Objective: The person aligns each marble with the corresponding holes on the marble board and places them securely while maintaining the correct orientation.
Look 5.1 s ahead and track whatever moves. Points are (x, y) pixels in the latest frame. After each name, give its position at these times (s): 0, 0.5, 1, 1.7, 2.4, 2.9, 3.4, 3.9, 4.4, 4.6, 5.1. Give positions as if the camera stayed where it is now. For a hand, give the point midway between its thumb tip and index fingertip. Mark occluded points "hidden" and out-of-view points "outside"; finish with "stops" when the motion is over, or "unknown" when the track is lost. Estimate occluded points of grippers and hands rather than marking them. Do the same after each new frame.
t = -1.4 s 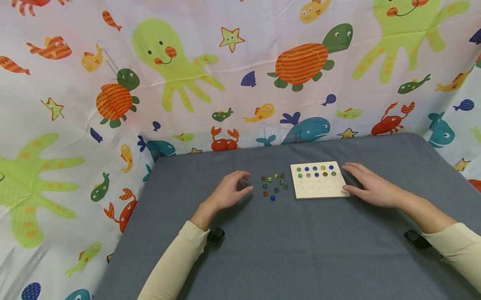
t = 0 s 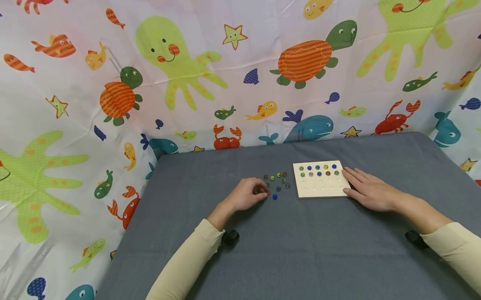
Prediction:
red glass marble: (268, 193) (268, 191) (268, 190) (270, 185) (275, 183) (284, 181) (291, 179) (300, 176) (312, 175) (314, 174) (322, 174)
left hand: (269, 192) (272, 192) (271, 192) (273, 186) (278, 184) (287, 182) (294, 179) (303, 177) (315, 176) (317, 175) (324, 175)

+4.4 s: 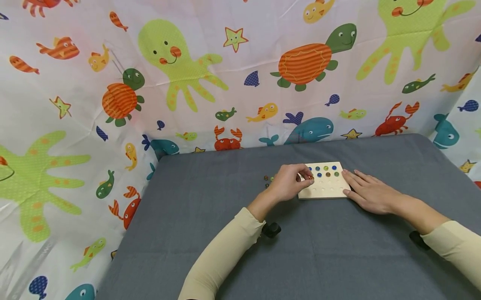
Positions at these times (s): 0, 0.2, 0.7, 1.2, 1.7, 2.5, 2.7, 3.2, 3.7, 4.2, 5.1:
red glass marble: (311, 178) (313, 177) (322, 177) (331, 180) (335, 180) (337, 181) stops
left hand: (314, 179) (316, 178) (324, 178) (334, 180) (337, 181) (339, 181) (340, 180) (341, 178) (340, 179) (325, 179) (291, 183)

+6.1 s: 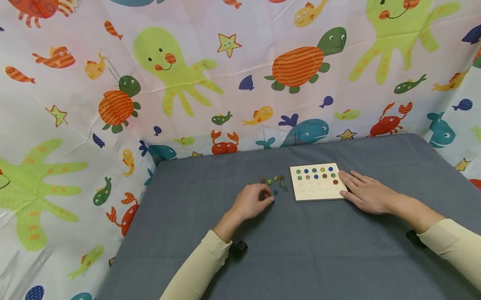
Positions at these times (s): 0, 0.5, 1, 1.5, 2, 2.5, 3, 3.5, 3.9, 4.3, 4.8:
blue glass marble: (272, 200) (272, 200) (273, 199) (272, 199) (273, 198) (271, 198) (276, 196) (282, 193) (288, 191) (291, 189) (301, 187)
left hand: (275, 196) (276, 200) (276, 200) (275, 199) (276, 199) (275, 199) (279, 197) (285, 194) (290, 193) (294, 191) (304, 188)

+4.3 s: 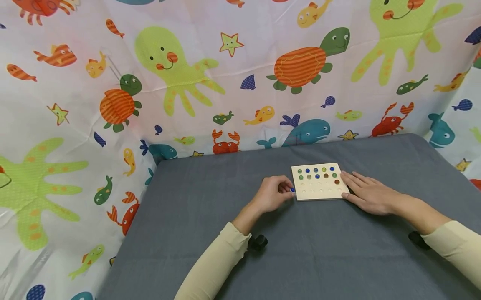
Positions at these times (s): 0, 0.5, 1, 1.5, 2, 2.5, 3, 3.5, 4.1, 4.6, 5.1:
blue glass marble: (292, 189) (303, 187) (314, 184) (323, 181) (329, 184) (336, 187) (338, 189) stops
left hand: (295, 191) (305, 188) (316, 185) (326, 183) (331, 184) (337, 187) (339, 189) unknown

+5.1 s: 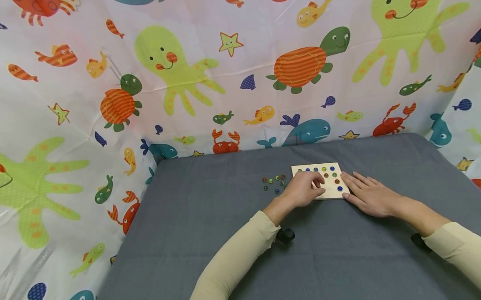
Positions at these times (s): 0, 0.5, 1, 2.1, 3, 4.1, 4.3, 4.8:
left hand: (325, 186) (310, 186) (277, 182) (267, 186) stops

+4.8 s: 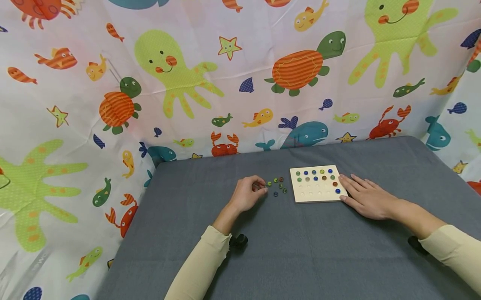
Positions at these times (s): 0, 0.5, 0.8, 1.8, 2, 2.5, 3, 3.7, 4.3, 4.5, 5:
dark green glass marble: (266, 187) (271, 185) (275, 186) (289, 185) (292, 184) (298, 183) (309, 184) (318, 184) (325, 186) stops
left hand: (268, 186) (273, 186) (278, 186) (292, 185) (294, 185) (301, 183) (311, 183) (319, 184) (325, 185) stops

